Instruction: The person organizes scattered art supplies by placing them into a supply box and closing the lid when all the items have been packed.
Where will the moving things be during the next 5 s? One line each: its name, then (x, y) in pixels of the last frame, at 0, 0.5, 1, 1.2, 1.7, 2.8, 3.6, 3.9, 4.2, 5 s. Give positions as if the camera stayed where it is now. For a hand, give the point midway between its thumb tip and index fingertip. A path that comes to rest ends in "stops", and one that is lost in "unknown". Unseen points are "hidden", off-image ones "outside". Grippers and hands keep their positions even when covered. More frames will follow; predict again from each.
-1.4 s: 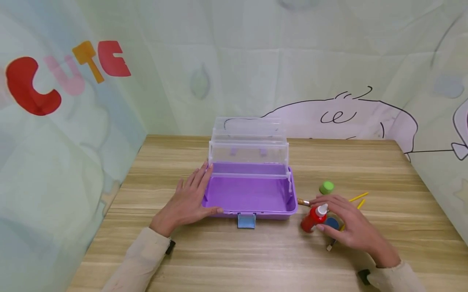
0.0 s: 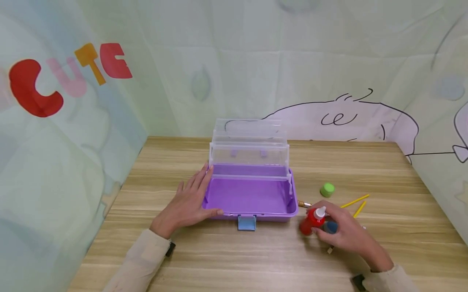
red glue bottle with white nozzle: (312, 221) (312, 220) (312, 221) (312, 221) (312, 222) (312, 222) (315, 214) (316, 208) (315, 202) (311, 191)
right hand: (301, 220) (300, 220) (301, 220) (300, 221) (300, 222) (300, 221) (303, 214) (304, 208) (302, 200) (299, 187)

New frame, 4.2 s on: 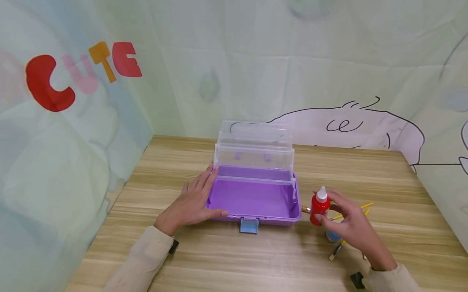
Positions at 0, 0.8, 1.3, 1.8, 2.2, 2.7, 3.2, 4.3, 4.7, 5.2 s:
red glue bottle with white nozzle: (319, 207) (315, 195) (308, 189) (299, 185) (292, 185) (287, 184) (282, 187) (273, 194) (270, 198) (267, 201)
right hand: (305, 204) (303, 191) (296, 184) (286, 181) (280, 182) (275, 184) (271, 187) (263, 194) (259, 197) (258, 200)

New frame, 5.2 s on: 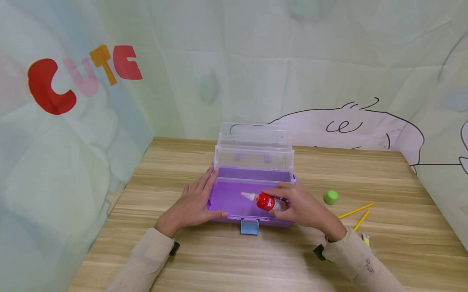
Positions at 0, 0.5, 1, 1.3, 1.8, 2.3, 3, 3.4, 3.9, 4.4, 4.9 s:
red glue bottle with white nozzle: (268, 202) (267, 204) (268, 205) (267, 206) (268, 209) (264, 214) (265, 212) (271, 212) stops
right hand: (258, 201) (258, 203) (259, 205) (260, 205) (260, 208) (260, 214) (262, 206) (265, 201) (276, 196) (291, 190) (303, 189)

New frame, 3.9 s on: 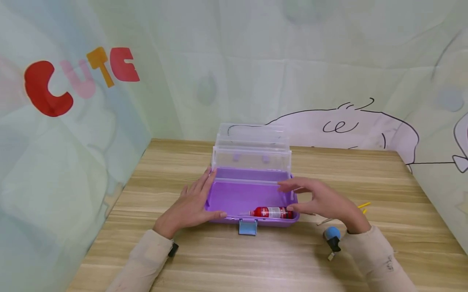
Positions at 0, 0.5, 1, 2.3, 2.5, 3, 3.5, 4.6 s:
thick yellow flat paintbrush: (363, 213) (363, 213) (363, 213) (363, 213) (363, 213) (363, 213) (363, 213) (349, 236)
right hand: (273, 196) (289, 190) (301, 189) (315, 198) (317, 201) (331, 219) (336, 233) (335, 240)

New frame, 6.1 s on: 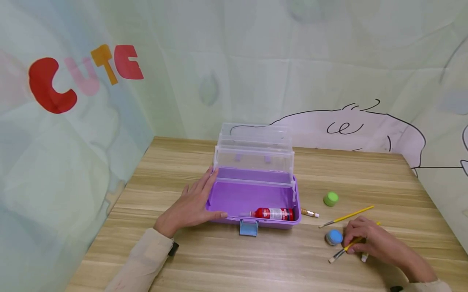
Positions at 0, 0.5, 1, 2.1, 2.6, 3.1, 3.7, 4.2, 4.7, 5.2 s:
thick yellow flat paintbrush: (352, 243) (350, 244) (351, 243) (352, 223) (346, 210) (337, 197) (331, 190) (326, 186) (323, 184) (316, 179)
right hand: (334, 249) (336, 245) (338, 244) (339, 225) (332, 211) (327, 200) (318, 192) (313, 189) (309, 186) (303, 182)

